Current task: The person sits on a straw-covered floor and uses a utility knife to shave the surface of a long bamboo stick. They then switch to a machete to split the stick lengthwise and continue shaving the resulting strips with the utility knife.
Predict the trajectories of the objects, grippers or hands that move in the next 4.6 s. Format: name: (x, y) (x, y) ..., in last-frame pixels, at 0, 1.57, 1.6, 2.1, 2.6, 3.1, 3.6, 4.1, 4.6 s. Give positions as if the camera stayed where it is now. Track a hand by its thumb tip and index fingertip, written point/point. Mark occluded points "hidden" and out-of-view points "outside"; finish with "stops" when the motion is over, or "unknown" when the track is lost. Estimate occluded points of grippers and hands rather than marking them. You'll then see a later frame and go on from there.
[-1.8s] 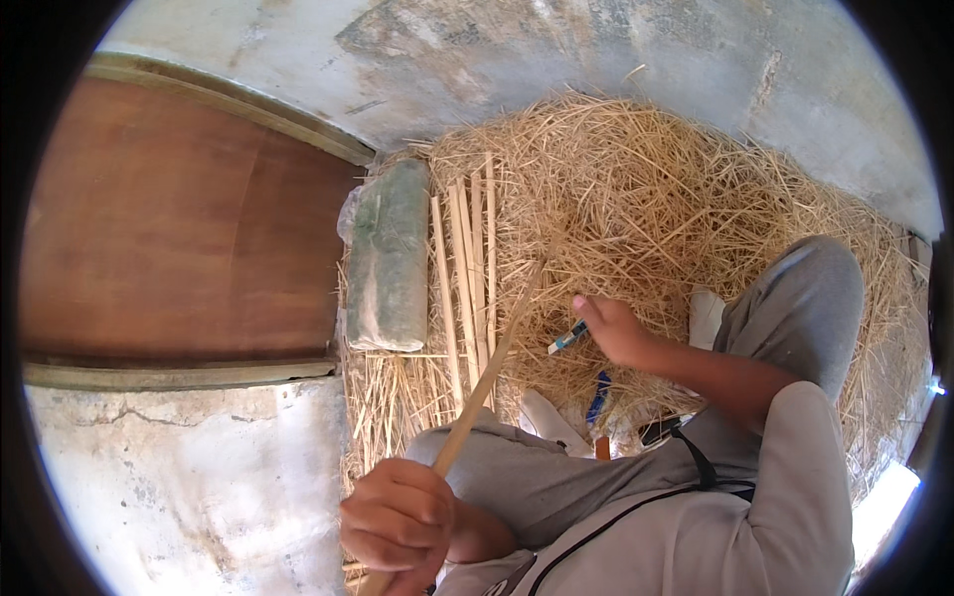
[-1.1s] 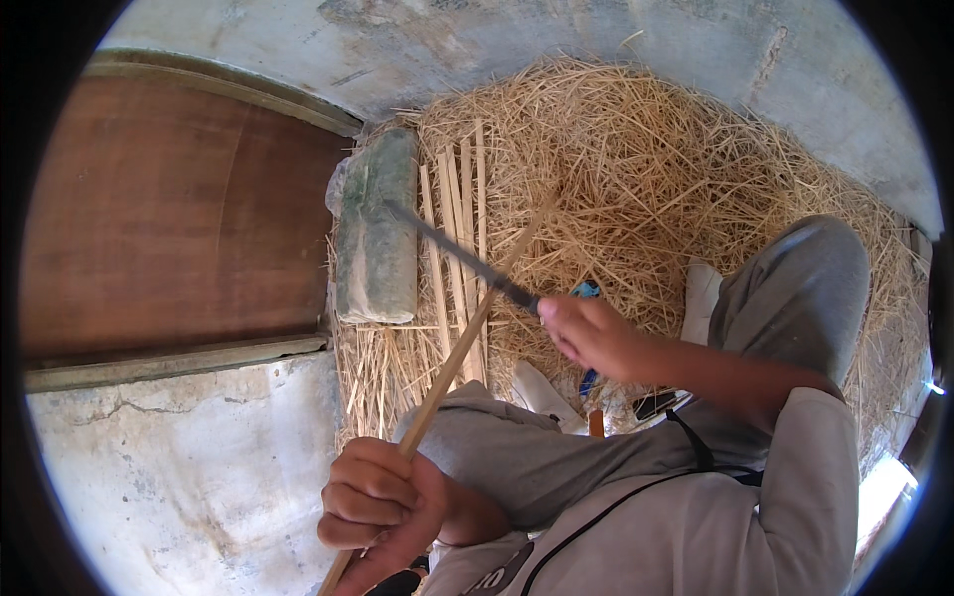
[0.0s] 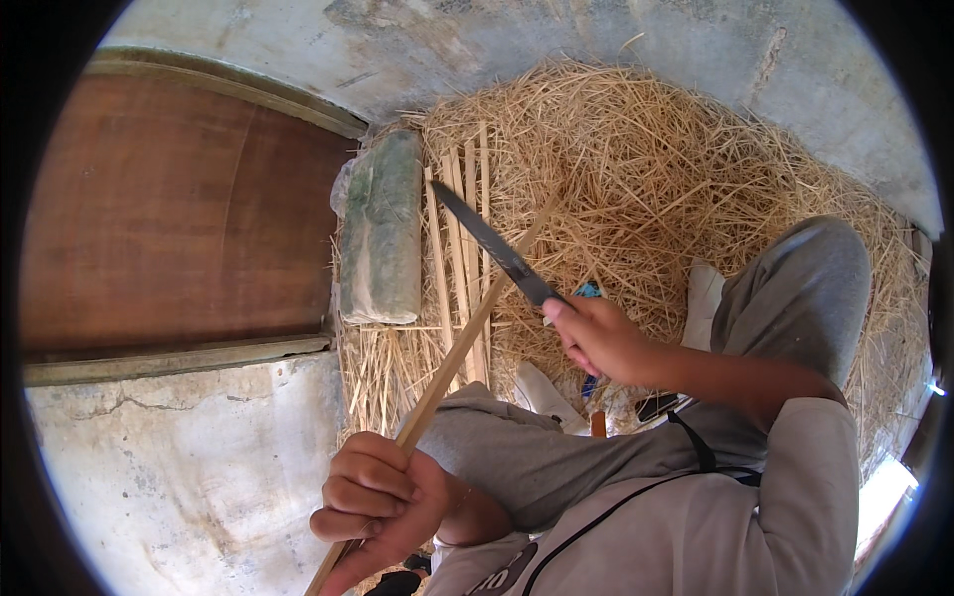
long bamboo stick: (444, 377) (443, 382) (442, 384) (436, 386) (439, 384) (436, 384) (440, 386) (430, 383) (424, 383)
black machete: (499, 250) (492, 268) (485, 267) (493, 215) (454, 266) (457, 284) (500, 280) (515, 244) (498, 259)
left hand: outside/(373, 526) outside/(378, 517) outside/(378, 518) (328, 595)/(371, 519) (329, 595)/(375, 520) (328, 592)/(374, 513) (328, 593)/(375, 515) (319, 584)/(367, 510) (312, 577)/(360, 504)
right hand: (555, 302)/(569, 338) (543, 319)/(558, 335) (544, 320)/(558, 334) (560, 305)/(570, 318) (555, 345)/(569, 340) (550, 352)/(566, 345) (552, 332)/(567, 340) (548, 312)/(568, 315) (547, 319)/(564, 326)

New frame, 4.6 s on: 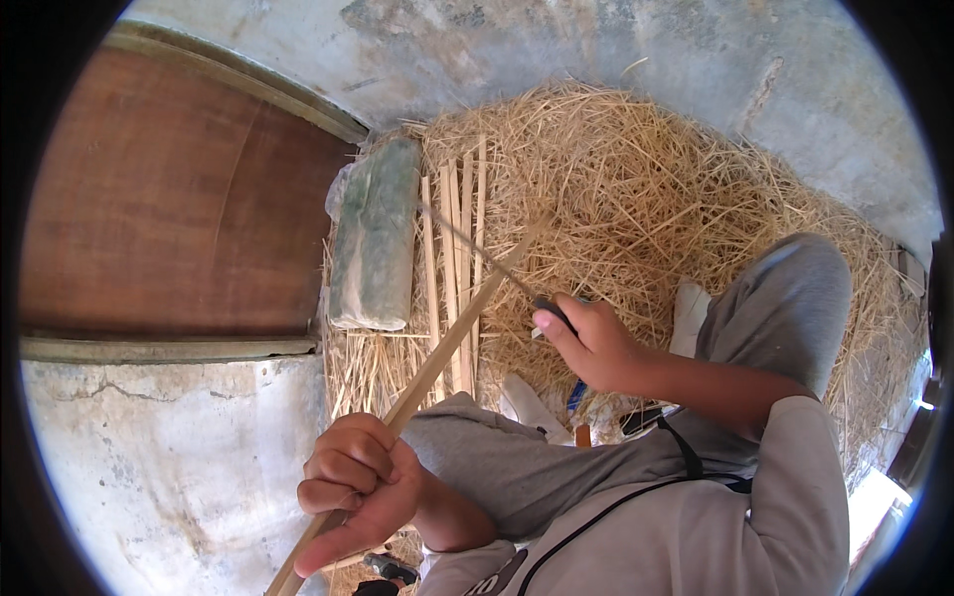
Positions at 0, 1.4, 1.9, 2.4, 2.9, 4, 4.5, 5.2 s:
long bamboo stick: (425, 377) (441, 398) (446, 412) (430, 411) (475, 389) (510, 362) (503, 359) (498, 370)
black machete: (496, 265) (587, 223) stops
light blue utility knife: (541, 331) (557, 323) (566, 334) (544, 266) (545, 307) (558, 305) (549, 318) (540, 339)
left hand: (300, 572)/(353, 497) outside/(375, 524) outside/(367, 532) outside/(403, 541) outside/(454, 557) (490, 586)/(491, 571) (485, 576)/(477, 560) (469, 567)/(483, 553)
right hand: (542, 324)/(557, 333) (590, 331)/(582, 320) (581, 342)/(586, 329) (542, 287)/(545, 286) (546, 328)/(546, 325) (549, 311)/(559, 321) (545, 320)/(556, 329) (538, 338)/(551, 342)

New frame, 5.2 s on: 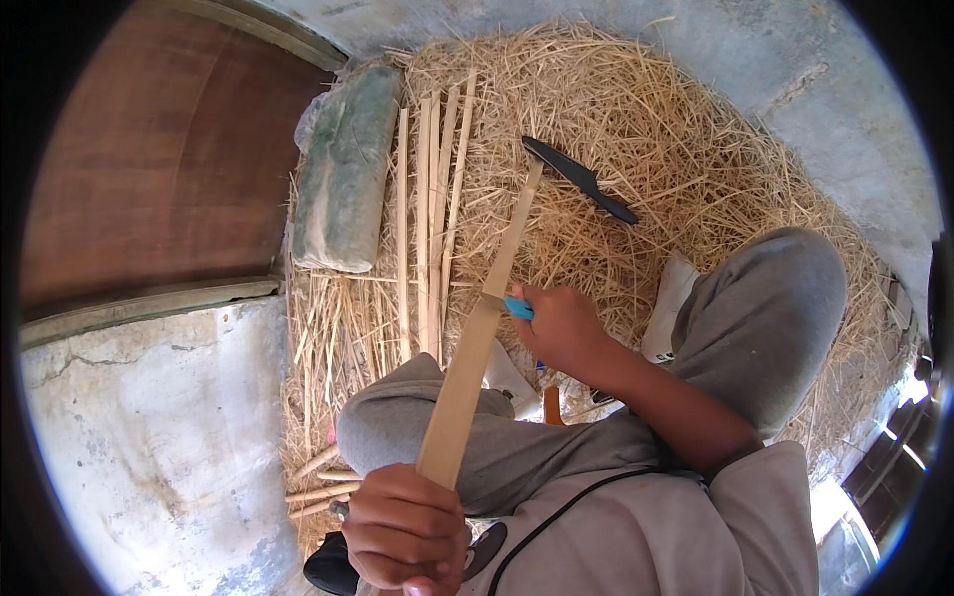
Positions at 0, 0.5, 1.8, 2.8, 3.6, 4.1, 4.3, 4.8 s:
long bamboo stick: (470, 365) (465, 384) (467, 394) (436, 374) (470, 367) (468, 391) (480, 391) (461, 398)
light blue utility knife: (516, 307) (512, 311) (508, 264) (487, 315) (505, 269) (502, 315) (515, 284) (504, 295)
left hand: (440, 594)/(453, 573) (375, 589)/(417, 567) outside/(417, 559) outside/(377, 560) outside/(441, 572) outside/(413, 564) (402, 594)/(433, 564) (397, 584)/(425, 557)
right hand: (513, 305)/(527, 309) (510, 304)/(519, 302) (508, 282)/(513, 287) (495, 314)/(506, 315) (514, 271)/(528, 278) (507, 321)/(518, 322) (513, 303)/(520, 301) (504, 303)/(513, 304)

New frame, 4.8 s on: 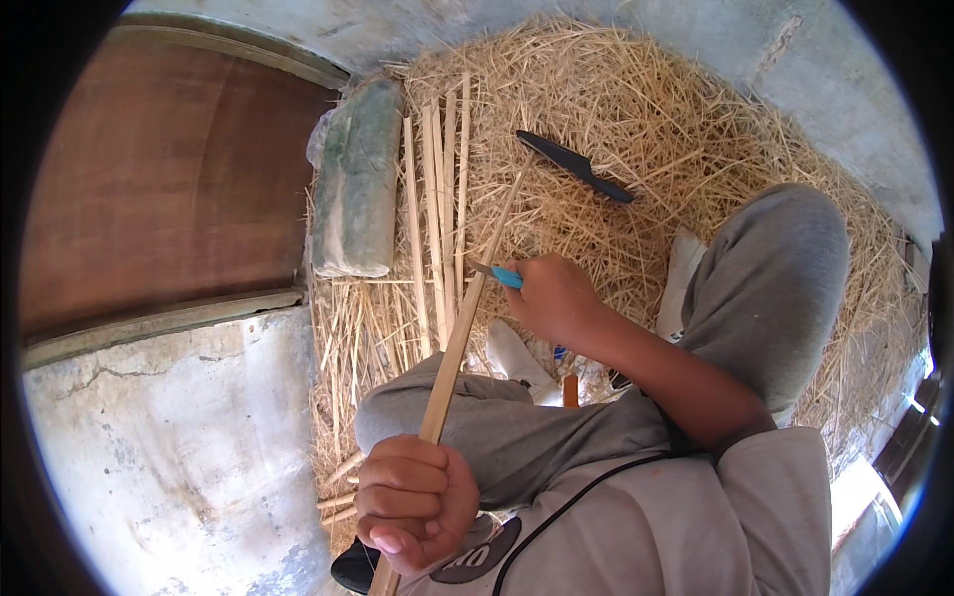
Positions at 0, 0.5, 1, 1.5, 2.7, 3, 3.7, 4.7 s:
long bamboo stick: (452, 361) (442, 386) (433, 379) (498, 362) (465, 353) (430, 378) (431, 388) (416, 325)
black machete: (575, 165) (575, 165) (575, 165) (575, 165) (575, 165) (575, 165) (575, 165) (551, 159)
light blue utility knife: (507, 277) (497, 297) (493, 273) (535, 215) (526, 287) (502, 272) (518, 268) (603, 276)
left hand: (383, 540)/(419, 521) (354, 524)/(398, 521) (336, 511)/(385, 510) (457, 573)/(484, 543) (440, 536)/(437, 524) (389, 514)/(403, 510) (373, 578)/(402, 509) (322, 539)/(356, 519)
right hand: (507, 284)/(516, 286) (512, 307)/(521, 307) (501, 290)/(513, 292) (540, 230)/(552, 238) (521, 288)/(532, 295) (505, 283)/(511, 283) (509, 283)/(527, 293) (595, 201)/(610, 167)

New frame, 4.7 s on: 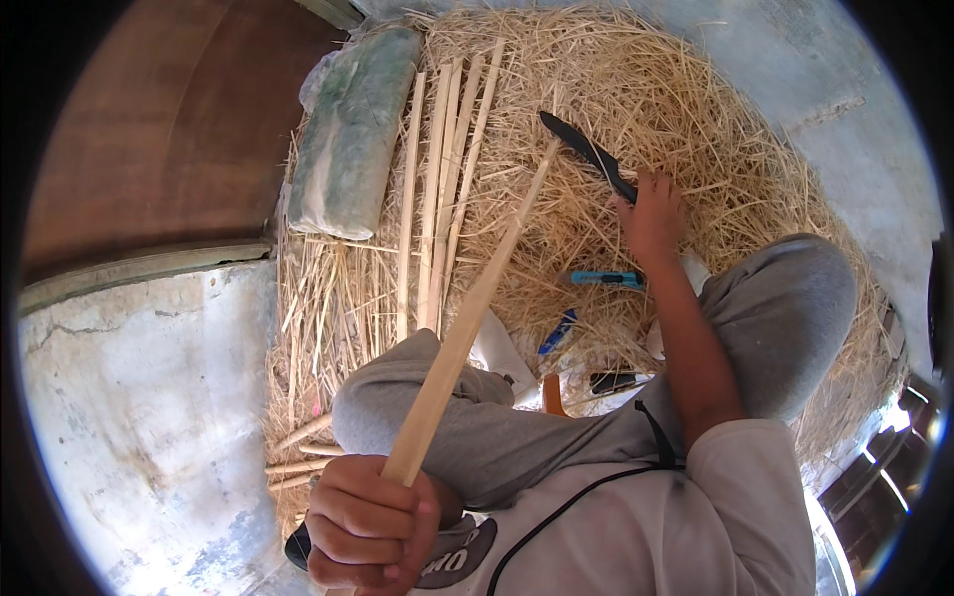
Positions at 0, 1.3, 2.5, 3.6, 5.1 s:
long bamboo stick: (459, 340) (486, 408) (478, 454) (469, 333) (500, 237)
black machete: (590, 153) (809, 316) (561, 234) (547, 190) (625, 213)
left hand: outside/(388, 577) outside/(462, 565) outside/(453, 536) outside/(329, 497) (153, 564)/(210, 327)
right hand: (619, 205)/(642, 175) (619, 312)/(608, 321) (563, 277)/(567, 287) (554, 261)/(563, 281) (581, 223)/(590, 226)

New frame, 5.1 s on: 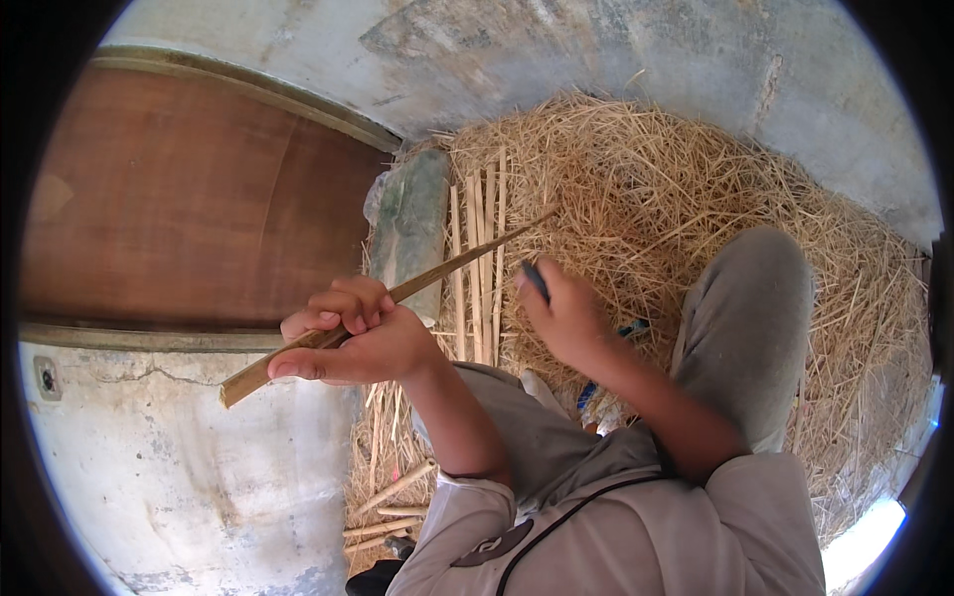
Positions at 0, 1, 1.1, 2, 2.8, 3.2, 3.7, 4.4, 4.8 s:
long bamboo stick: (410, 288) (399, 291) (404, 284) (427, 300) (427, 290) (411, 288) (413, 297) (410, 303) (410, 310)
black machete: (528, 268) (558, 150) (685, 191) (569, 229) (491, 195) (551, 255) (494, 239) (513, 186) (472, 220)
left hand: (268, 390)/(324, 313) (250, 384)/(303, 327) (255, 386)/(310, 326) (296, 412)/(359, 337) (295, 403)/(359, 320) (276, 394)/(337, 316) (284, 417)/(345, 340) (281, 438)/(348, 357) (285, 445)/(349, 364)
right hand: (527, 282)/(541, 283) (553, 260)/(558, 274) (553, 277)/(554, 284) (533, 290)/(542, 299) (526, 289)/(542, 298) (555, 291)/(564, 308) (521, 290)/(532, 309) (550, 259)/(549, 297) (521, 279)/(534, 303)

